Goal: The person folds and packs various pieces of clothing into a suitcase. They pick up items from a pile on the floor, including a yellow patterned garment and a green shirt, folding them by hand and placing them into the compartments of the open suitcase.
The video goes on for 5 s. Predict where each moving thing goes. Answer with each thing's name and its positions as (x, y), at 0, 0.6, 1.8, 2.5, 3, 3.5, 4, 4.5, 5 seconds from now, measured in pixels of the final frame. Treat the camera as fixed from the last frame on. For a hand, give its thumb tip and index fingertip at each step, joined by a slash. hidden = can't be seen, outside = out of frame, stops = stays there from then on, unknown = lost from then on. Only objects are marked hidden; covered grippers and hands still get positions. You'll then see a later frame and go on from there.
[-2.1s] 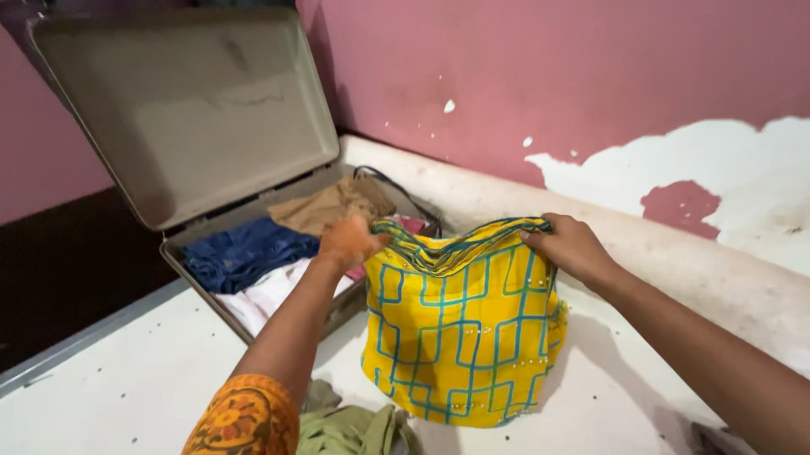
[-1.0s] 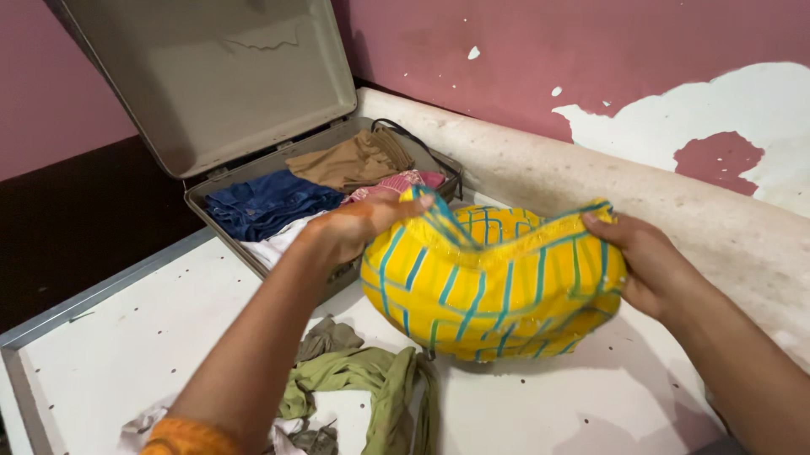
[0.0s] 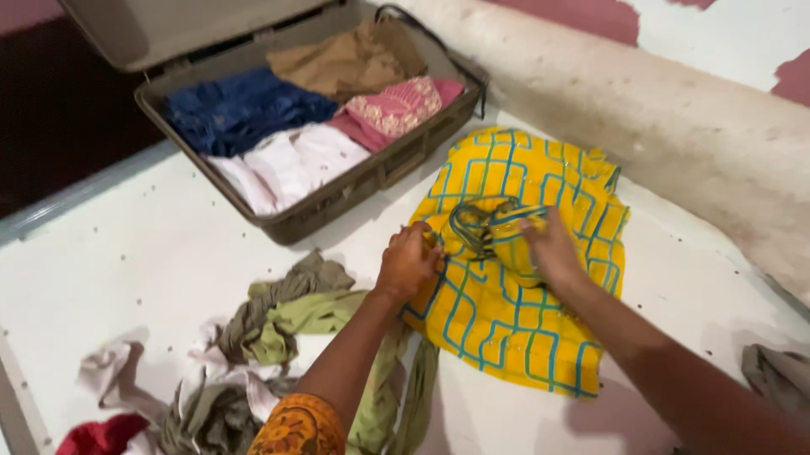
yellow garment with teal pattern: (521, 259) (520, 244) (504, 245) (481, 255) (462, 259) (452, 264) (462, 262) (453, 280) (460, 282)
left hand: (439, 247)/(427, 228) (411, 284)/(389, 259) (305, 275)/(304, 270) (300, 197)/(349, 231) (294, 216)/(274, 178) (272, 147)/(240, 118) (298, 148)/(259, 114) (420, 132)/(427, 119) (438, 232)/(449, 212)
right hand: (522, 220)/(545, 209) (447, 272)/(446, 258) (435, 271)/(436, 255) (304, 253)/(324, 231) (282, 275)/(279, 257) (292, 270)/(252, 281) (341, 270)/(297, 287) (454, 165)/(437, 158) (464, 133)/(451, 124)

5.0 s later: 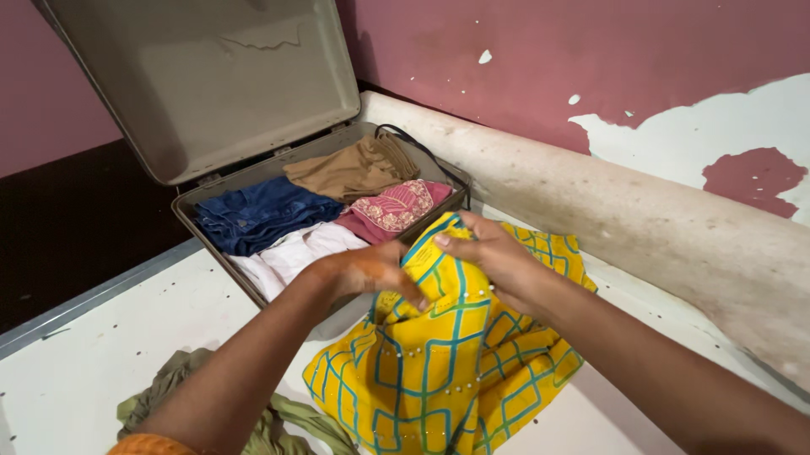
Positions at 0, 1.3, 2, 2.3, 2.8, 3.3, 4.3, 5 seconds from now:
yellow garment with teal pattern: (443, 348) (481, 339) (536, 293) (543, 301) (551, 231) (562, 174) (493, 251) (401, 256)
left hand: (425, 308)/(434, 292) (506, 246)/(513, 230) (476, 300)/(485, 274) (475, 224)/(484, 213) (504, 213)/(501, 173) (420, 202)/(426, 177) (343, 294)/(352, 279) (286, 150)/(286, 143)
right hand: (438, 238)/(431, 230) (495, 260)/(485, 234) (600, 126)/(592, 127) (548, 204)/(542, 190) (572, 113)/(576, 91) outside outside (640, 57)/(660, 26)

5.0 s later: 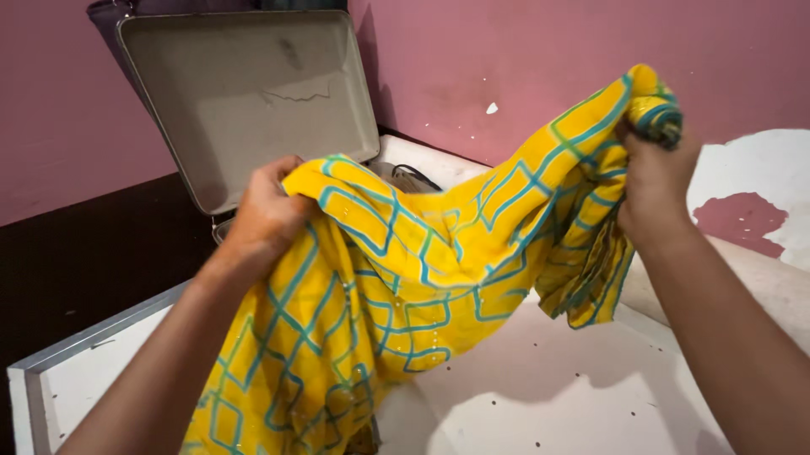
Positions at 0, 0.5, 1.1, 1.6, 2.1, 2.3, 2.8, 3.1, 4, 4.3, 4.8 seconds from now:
yellow garment with teal pattern: (418, 278) (377, 266) (244, 272) (221, 316) (315, 321) (349, 287) (409, 363) (405, 339) (420, 346) (418, 347) (406, 326)
left hand: (328, 189)/(328, 184) (195, 117)/(188, 109) outside (36, 216)/(42, 183) (183, 284)/(178, 258) (247, 401)/(251, 362) (449, 329)/(418, 297) (490, 272)/(472, 256) (460, 254)/(454, 251) (468, 257)/(468, 259) (422, 206)/(429, 211)
right hand: (617, 118)/(632, 95) (591, 111)/(598, 92) (438, 70)/(442, 51) (416, 133)/(411, 126) (449, 186)/(447, 182) (468, 185)/(453, 164) (510, 226)/(495, 219) (504, 248)/(481, 237) (478, 269)/(477, 246) (475, 291)/(469, 252) (483, 313)/(472, 306)

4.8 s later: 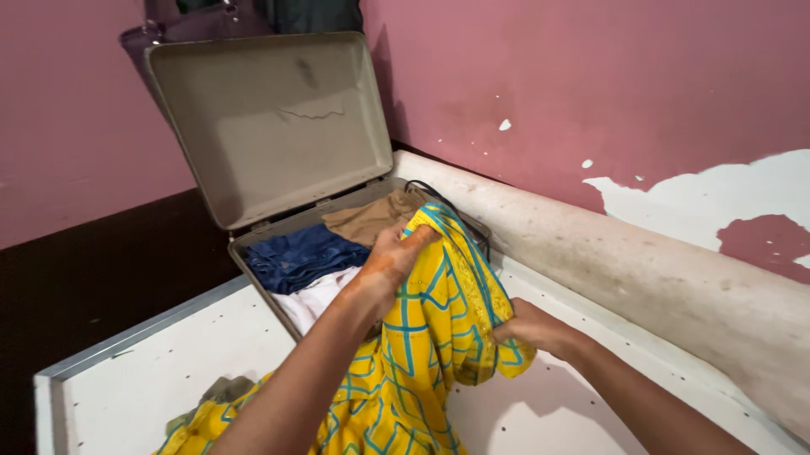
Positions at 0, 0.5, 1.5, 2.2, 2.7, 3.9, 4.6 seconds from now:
yellow garment with teal pattern: (418, 348) (407, 344) (440, 334) (389, 361) (276, 448) outside (335, 233)
left hand: (435, 229)/(442, 234) (396, 236)/(396, 240) (431, 255)/(427, 265) (372, 242)/(379, 245) (256, 284)/(281, 281) (250, 237)/(242, 279) (231, 68)/outside
right hand: (495, 336)/(484, 328) (507, 265)/(503, 262) (544, 261)/(529, 250) (495, 259)/(484, 248) (417, 321)/(423, 297) (586, 308)/(594, 278) outside

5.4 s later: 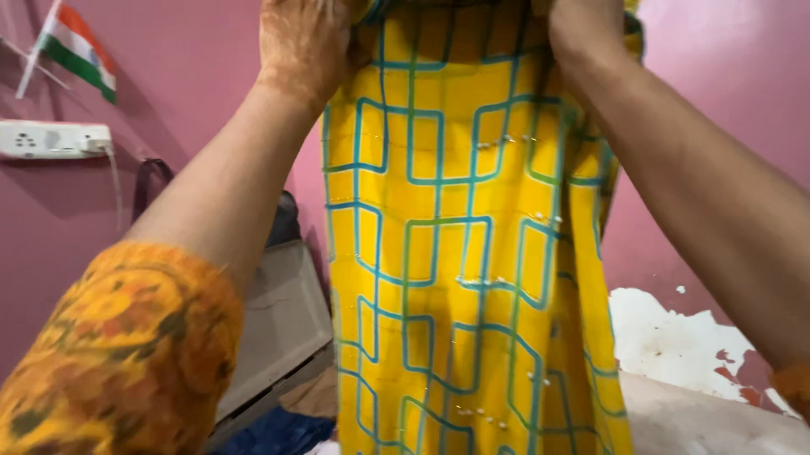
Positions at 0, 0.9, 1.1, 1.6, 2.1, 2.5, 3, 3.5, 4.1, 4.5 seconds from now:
yellow garment with teal pattern: (468, 240) (495, 246) (520, 222) (476, 264) (481, 321) outside outside outside outside outside
right hand: outside (558, 88)/(557, 66) (568, 60)/(578, 4) (556, 128)/(551, 133) (554, 210)/(553, 216) (567, 373)/(554, 372) outside outside outside outside

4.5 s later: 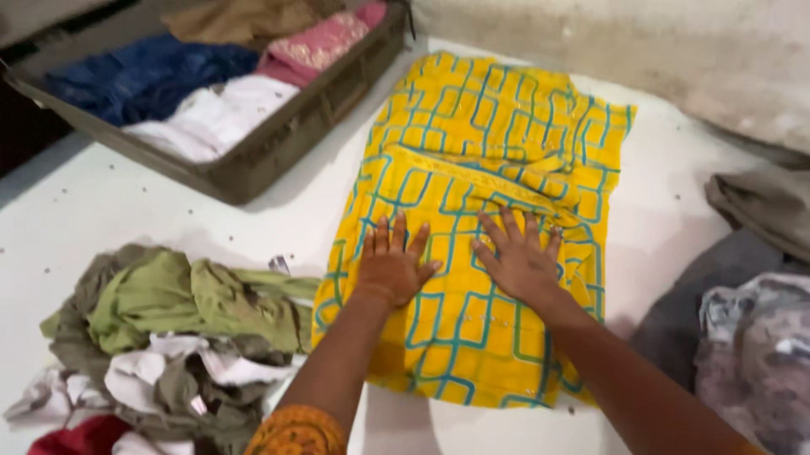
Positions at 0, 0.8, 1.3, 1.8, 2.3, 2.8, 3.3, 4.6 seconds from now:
yellow garment with teal pattern: (481, 227) (502, 212) (507, 234) (530, 240) (520, 213) (512, 230) (522, 193) (514, 273)
left hand: (441, 263)/(425, 223) (387, 355)/(412, 294) (384, 365)/(397, 333) (414, 249)/(425, 254) (469, 319)/(469, 224) (422, 312)/(461, 257) (426, 266)/(433, 234) (457, 294)/(441, 206)
right hand: (475, 249)/(485, 213) (484, 392)/(479, 299) (553, 364)/(524, 333) (629, 297)/(588, 257) (523, 283)/(521, 214) (566, 355)/(533, 275) (574, 279)/(556, 246) (524, 292)/(531, 227)

